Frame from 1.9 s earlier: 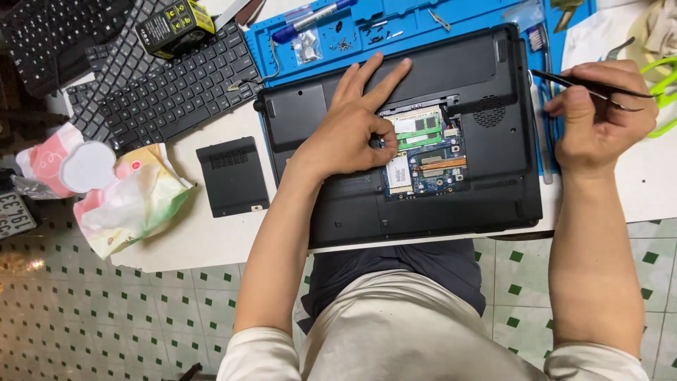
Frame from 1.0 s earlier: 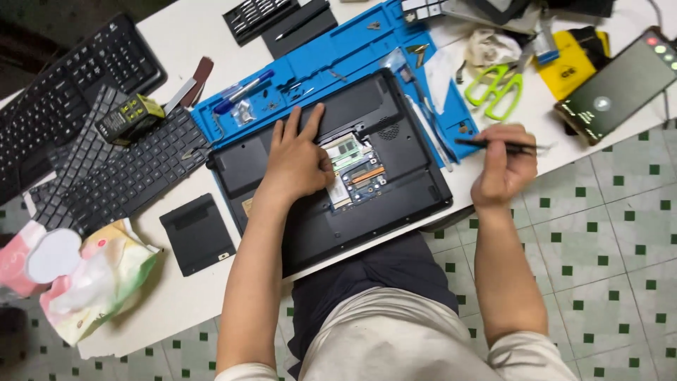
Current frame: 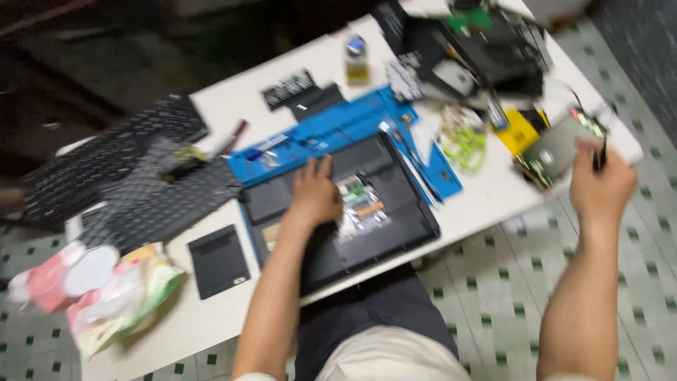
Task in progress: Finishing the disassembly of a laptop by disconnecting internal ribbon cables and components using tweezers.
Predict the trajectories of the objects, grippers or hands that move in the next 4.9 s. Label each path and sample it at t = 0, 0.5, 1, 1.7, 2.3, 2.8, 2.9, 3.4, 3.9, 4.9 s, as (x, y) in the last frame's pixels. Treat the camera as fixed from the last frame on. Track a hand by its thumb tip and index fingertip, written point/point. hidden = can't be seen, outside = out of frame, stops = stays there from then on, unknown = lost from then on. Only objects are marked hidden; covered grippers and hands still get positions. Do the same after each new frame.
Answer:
black curved tweezers: (600, 157) (436, 202) (419, 190) (411, 209) (358, 208) (358, 208) (357, 208) (367, 210) (373, 198) (358, 201)
left hand: (337, 205)/(336, 206) (347, 206)/(348, 208) (347, 205)/(350, 203) (373, 205)/(365, 204) (346, 209)/(345, 207) (347, 211)/(346, 207) (348, 211)/(345, 207) (344, 207)/(338, 207) (338, 206)/(337, 204) (339, 215)/(331, 201)
right hand: (586, 150)/(581, 142) (422, 199)/(416, 191) (404, 191)/(399, 188) (393, 211)/(388, 203) (350, 211)/(348, 212) (351, 206)/(355, 214) (351, 205)/(356, 214) (355, 212)/(354, 214) (357, 205)/(355, 202) (351, 205)/(357, 208)

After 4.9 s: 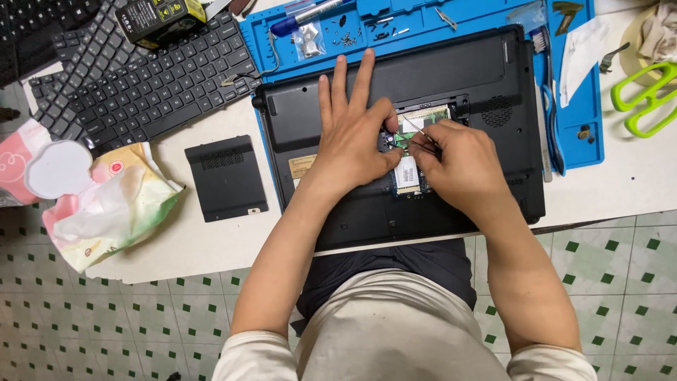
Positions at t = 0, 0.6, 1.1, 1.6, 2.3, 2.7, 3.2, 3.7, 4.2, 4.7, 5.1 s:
black curved tweezers: (426, 142) (434, 138) (448, 139) (441, 130) (438, 130) (439, 127) (437, 128) (437, 130) (433, 129) (428, 135) (480, 118)
left hand: (393, 155)/(388, 136) (402, 150)/(401, 150) (400, 145)/(390, 158) (398, 150)/(393, 158) (404, 145)/(392, 157) (398, 149)/(394, 157) stops
right hand: (415, 146)/(421, 151) (413, 145)/(419, 148) (423, 145)/(420, 137) (416, 149)/(434, 150) (413, 149)/(421, 145) (416, 146)/(419, 144) (414, 147)/(419, 146) (412, 151)/(421, 148) (415, 152)/(420, 149) (419, 152)/(429, 153) (458, 119)/(442, 119)

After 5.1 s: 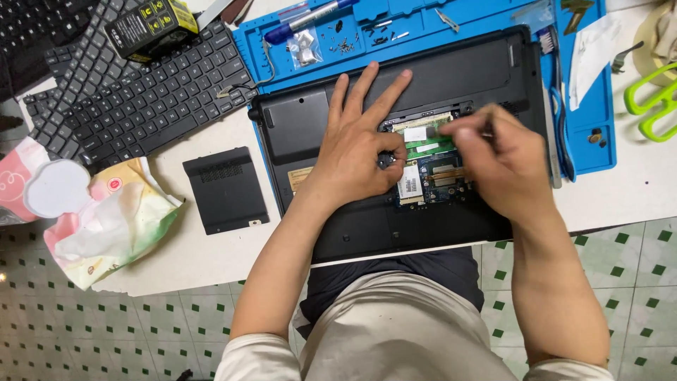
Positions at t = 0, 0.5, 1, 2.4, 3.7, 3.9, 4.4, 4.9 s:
black curved tweezers: (484, 129) (463, 194) (426, 172) (422, 163) (543, 207) (540, 208) (541, 208) (547, 199)
left hand: (399, 158)/(396, 169) (400, 160)/(396, 168) (399, 156)/(395, 167) (395, 150)/(393, 163) (413, 190)/(411, 160) (417, 190)/(409, 160) (415, 190)/(411, 159) (419, 196)/(412, 161)
right hand: (462, 131)/(445, 130) (439, 201)/(438, 178) (431, 195)/(431, 184) (428, 187)/(428, 175) (512, 202)/(520, 185) (506, 210)/(517, 192) (511, 206)/(519, 188) (523, 191)/(524, 180)

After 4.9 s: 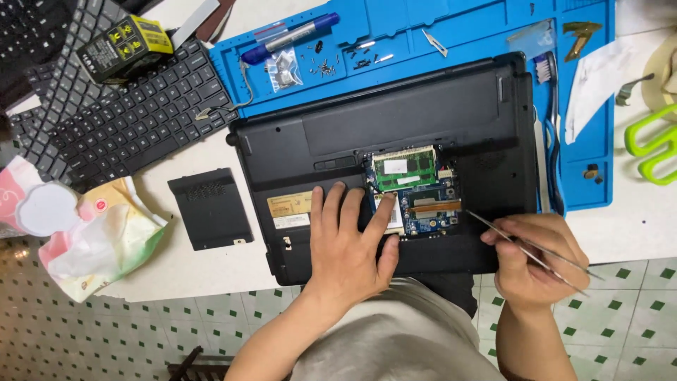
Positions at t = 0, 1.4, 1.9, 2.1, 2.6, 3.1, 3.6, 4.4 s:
black curved tweezers: (527, 249) (558, 218) (563, 213) (559, 214) (567, 205) (609, 241) (606, 178) (565, 153)
right hand: (502, 239)/(506, 223) (544, 212)/(532, 202) (544, 204)/(537, 196) (542, 207)/(537, 195) (549, 201)/(540, 194) (653, 258)/(609, 222) (585, 182)/(616, 171) (536, 188)/(545, 159)

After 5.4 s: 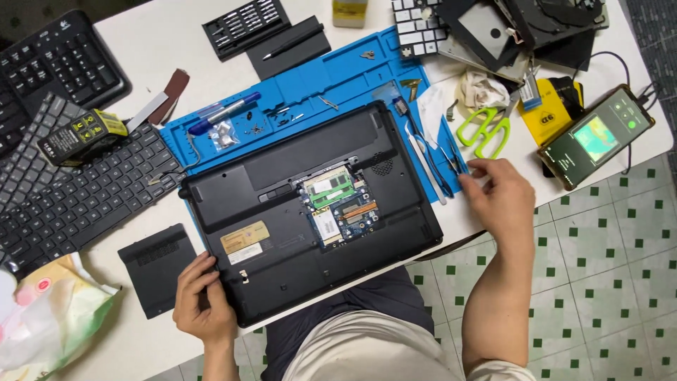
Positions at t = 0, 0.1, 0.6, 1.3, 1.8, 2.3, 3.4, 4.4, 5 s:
black precision screwdriver: (294, 41) (294, 41) (294, 41) (294, 41) (294, 41) (294, 41) (296, 44) (329, 56) (312, 76)
right hand: (463, 179)/(469, 164) (458, 182)/(466, 168) (434, 178)/(443, 167) (426, 179)/(429, 159) (427, 180)/(414, 163) (428, 182)/(420, 171) (301, 41)/(296, 26) (333, 48)/(335, 49) (306, 71)/(320, 57)

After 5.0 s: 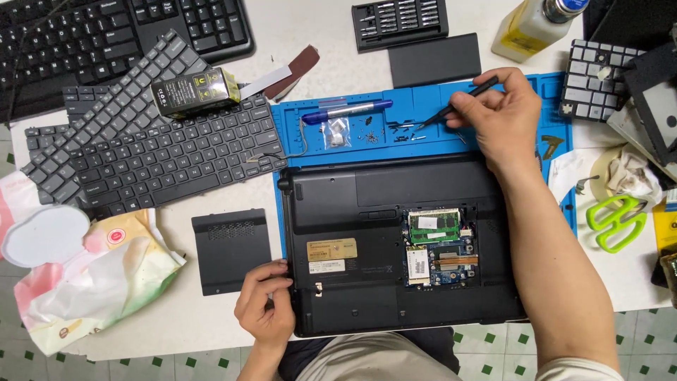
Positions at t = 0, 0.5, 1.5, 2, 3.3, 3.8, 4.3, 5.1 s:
black precision screwdriver: (458, 103) (454, 106) (602, 221) (614, 298) (585, 310) stops
right hand: (454, 95)/(477, 85) (448, 98)/(469, 88) (606, 210)/(636, 205) (619, 294)/(643, 289) (591, 305)/(607, 298) stops

